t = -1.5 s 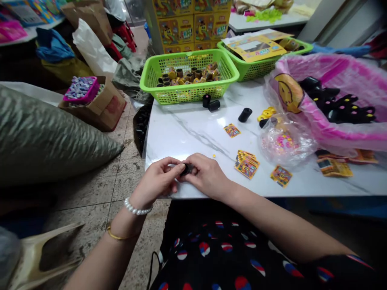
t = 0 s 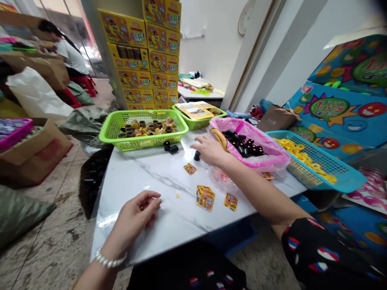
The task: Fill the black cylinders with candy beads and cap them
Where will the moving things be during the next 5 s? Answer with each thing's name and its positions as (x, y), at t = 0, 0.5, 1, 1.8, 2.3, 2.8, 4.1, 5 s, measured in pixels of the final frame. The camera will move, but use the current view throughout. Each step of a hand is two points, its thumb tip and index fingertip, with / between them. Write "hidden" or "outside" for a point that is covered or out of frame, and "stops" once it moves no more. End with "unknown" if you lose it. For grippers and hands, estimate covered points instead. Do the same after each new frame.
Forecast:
black cylinder: (197, 155) (157, 214) (162, 217) (166, 216) (168, 215) (165, 216) (158, 218) hidden
small yellow bead: (178, 195) hidden hidden hidden (154, 220) (153, 220) hidden hidden
left hand: (162, 200)/(160, 200) (161, 220)/(158, 208) (161, 224)/(158, 214) (161, 226)/(159, 216) (160, 225)/(160, 216) (161, 229)/(157, 211) (166, 212)/(158, 217) (158, 217)/(157, 214)
right hand: (201, 153)/(195, 150) (166, 219)/(160, 209) (178, 202)/(183, 195) (158, 217)/(157, 221) (151, 220)/(161, 210) (149, 220)/(160, 215) (164, 225)/(162, 214) (218, 155)/(212, 154)

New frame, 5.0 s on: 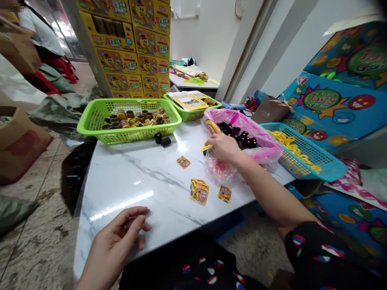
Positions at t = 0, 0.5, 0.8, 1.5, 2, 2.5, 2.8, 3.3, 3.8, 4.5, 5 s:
black cylinder: (206, 152) (206, 152) (205, 153) (158, 203) (158, 204) (159, 203) (160, 205) (158, 209) (158, 209) (157, 210) (161, 210)
left hand: (148, 214)/(148, 210) (151, 222)/(149, 214) (154, 220)/(151, 213) (162, 208)/(159, 194) (160, 210)/(161, 196) (161, 210)/(161, 196) (163, 209)/(163, 195) (163, 211)/(167, 201) (165, 211)/(168, 202) (164, 210)/(168, 204) (163, 213)/(168, 202)
right hand: (213, 147)/(207, 147) (216, 146)/(209, 146) (208, 156)/(207, 150) (198, 182)/(188, 178) (222, 165)/(220, 170) (225, 160)/(224, 160) (178, 194)/(177, 195) (161, 207)/(162, 208) (155, 210)/(163, 204) (156, 210)/(164, 205) (171, 190)/(173, 192)

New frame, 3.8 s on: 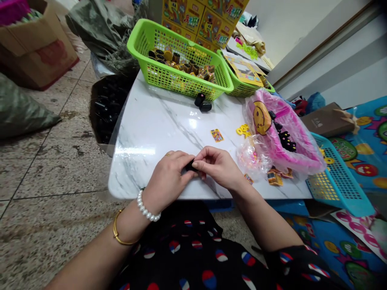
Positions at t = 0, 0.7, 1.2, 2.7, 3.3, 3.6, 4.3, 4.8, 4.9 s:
black cylinder: (191, 166) (189, 166) (193, 168) (170, 162) (177, 168) stops
left hand: (194, 171)/(199, 163) (194, 169)/(199, 166) (192, 171)/(201, 163) (175, 169)/(174, 157) (179, 174)/(178, 160) (179, 173)/(179, 163) stops
right hand: (192, 165)/(197, 163) (190, 166)/(196, 164) (210, 153)/(208, 156) (187, 145)/(186, 148) (191, 166)/(187, 162) (189, 165)/(189, 164) (182, 166)/(179, 167) stops

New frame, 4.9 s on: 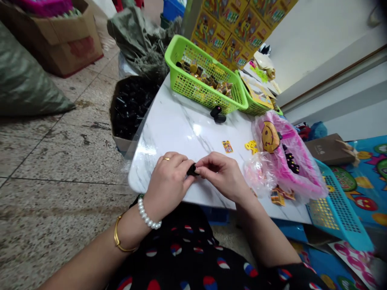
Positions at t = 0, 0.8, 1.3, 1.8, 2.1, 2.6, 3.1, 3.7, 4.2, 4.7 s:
black cylinder: (192, 170) (202, 170) (202, 168) (321, 137) hidden hidden hidden hidden hidden hidden
black cylinder: (220, 118) (220, 118) (220, 118) (220, 118) (220, 118) (221, 121) (211, 145) (197, 164) (197, 166) (200, 165)
left hand: (194, 173)/(196, 166) (206, 167)/(200, 161) (210, 165)/(198, 163) (235, 123)/(220, 128) (219, 142)/(215, 139) (214, 138)/(215, 121) (215, 150)/(221, 142) (205, 174)/(207, 159) (207, 175)/(206, 161) (209, 177)/(207, 157)
right hand: (198, 168)/(197, 167) (198, 174)/(197, 164) (197, 176)/(199, 165) (311, 145)/(315, 134) (244, 120)/(244, 112) (226, 128)/(224, 120) (269, 149)/(263, 150) (257, 172)/(254, 172) (260, 171)/(255, 171) (258, 174)/(255, 170)

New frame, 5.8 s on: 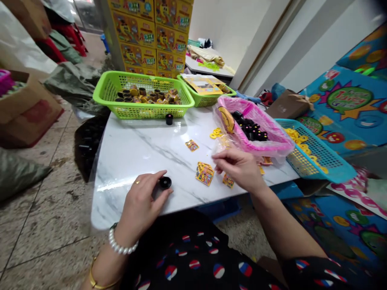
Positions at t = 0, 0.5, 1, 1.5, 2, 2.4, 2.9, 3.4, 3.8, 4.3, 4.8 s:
black cylinder: (163, 184) (160, 188) (157, 188) (157, 187) (156, 189) (157, 189) (158, 189) (159, 189) (160, 188) (169, 183) (170, 181)
left hand: (169, 188)/(167, 174) (167, 192)/(167, 182) (166, 191)/(166, 184) (166, 191)/(167, 183) (168, 193)/(167, 184) (168, 193)/(168, 184) (168, 192)/(167, 184) (168, 192)/(167, 183) (167, 192)/(167, 183) (170, 181)/(165, 183) (171, 178)/(166, 181)
right hand: (215, 160)/(211, 159) (169, 181)/(167, 183) (170, 178)/(178, 176) (166, 185)/(167, 183) (163, 185)/(161, 187) (164, 188)/(162, 187) (166, 190)/(163, 188) (166, 187)/(163, 185) (174, 181)/(170, 175) (169, 189)/(163, 180) (171, 187)/(163, 177)

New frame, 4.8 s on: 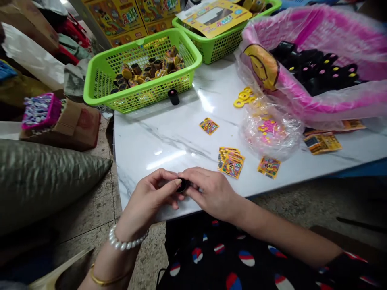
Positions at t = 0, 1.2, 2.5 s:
left hand: (184, 181)/(179, 182) (193, 188)/(183, 180) (192, 191)/(181, 177)
right hand: (188, 188)/(175, 179) (182, 188)/(180, 173) unknown

